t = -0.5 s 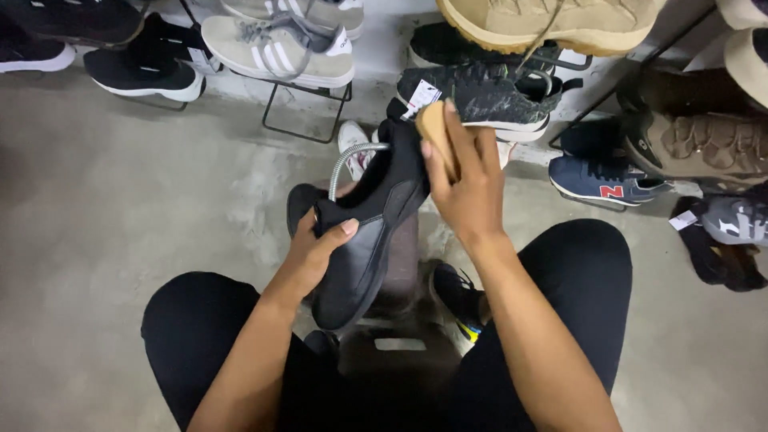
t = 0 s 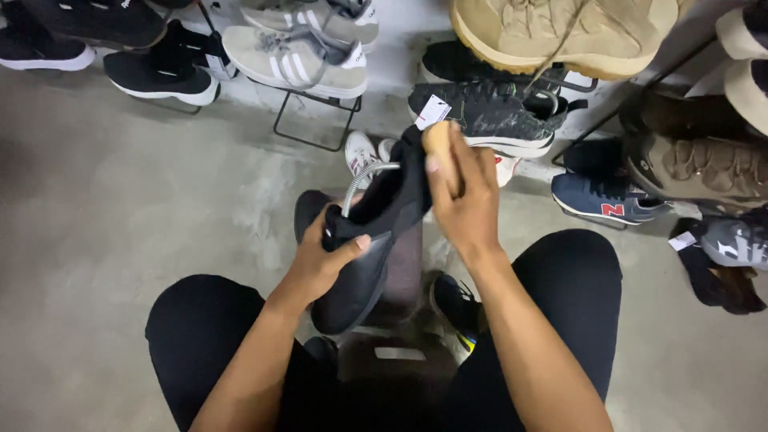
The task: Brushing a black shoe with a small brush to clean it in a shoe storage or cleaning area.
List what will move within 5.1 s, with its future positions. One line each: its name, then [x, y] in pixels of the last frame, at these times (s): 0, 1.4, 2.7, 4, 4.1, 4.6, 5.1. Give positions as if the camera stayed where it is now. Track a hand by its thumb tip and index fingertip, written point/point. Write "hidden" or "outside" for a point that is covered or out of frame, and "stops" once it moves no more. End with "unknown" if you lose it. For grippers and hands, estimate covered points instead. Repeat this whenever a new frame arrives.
black slip-on shoe: [371, 235] [360, 237] [360, 232] [353, 231] stops
small wooden shoe brush: [440, 154] [367, 217] [404, 184] [404, 177] [417, 167] [398, 179] [380, 200]
left hand: [379, 238]/[364, 200] [363, 224]/[347, 204] [363, 216]/[340, 191] [333, 220]/[334, 201] [334, 218]/[340, 198] [331, 218]/[339, 193] [328, 213]/[352, 208]
right hand: [436, 164]/[454, 129] [366, 232]/[366, 199] [406, 197]/[413, 168] [402, 188]/[411, 153] [410, 175]/[425, 142] [396, 195]/[405, 159] [375, 217]/[383, 176]

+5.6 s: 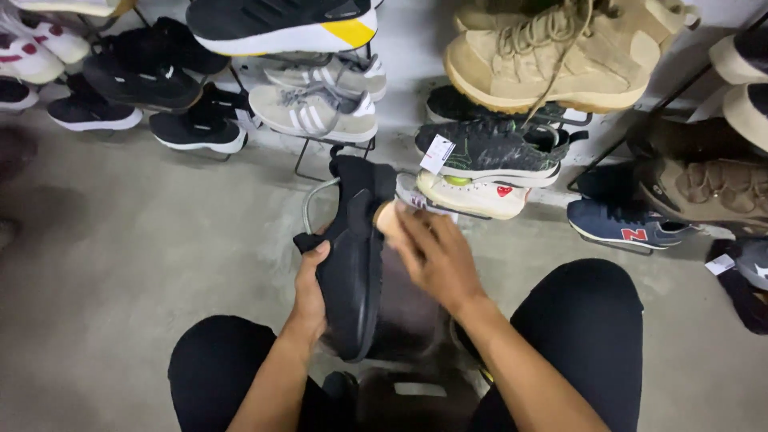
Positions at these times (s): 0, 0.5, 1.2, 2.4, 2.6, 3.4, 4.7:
black slip-on shoe: [353, 254] [362, 255] [364, 266] [328, 249] [323, 251] [341, 253] [311, 348]
small wooden shoe brush: [392, 226] [406, 212] [372, 253] [356, 271] [349, 294] [361, 271] [405, 287]
left hand: [334, 237]/[353, 236] [340, 237]/[360, 243] [337, 230]/[334, 226] [312, 223]/[292, 225] [299, 222]/[281, 228] [314, 229]/[329, 225] [307, 338]/[313, 308]
right hand: [396, 240]/[397, 208] [412, 229]/[411, 196] [378, 272]/[375, 240] [364, 289]/[356, 261] [354, 311]/[340, 282] [369, 285]/[361, 253] [390, 264]/[402, 259]

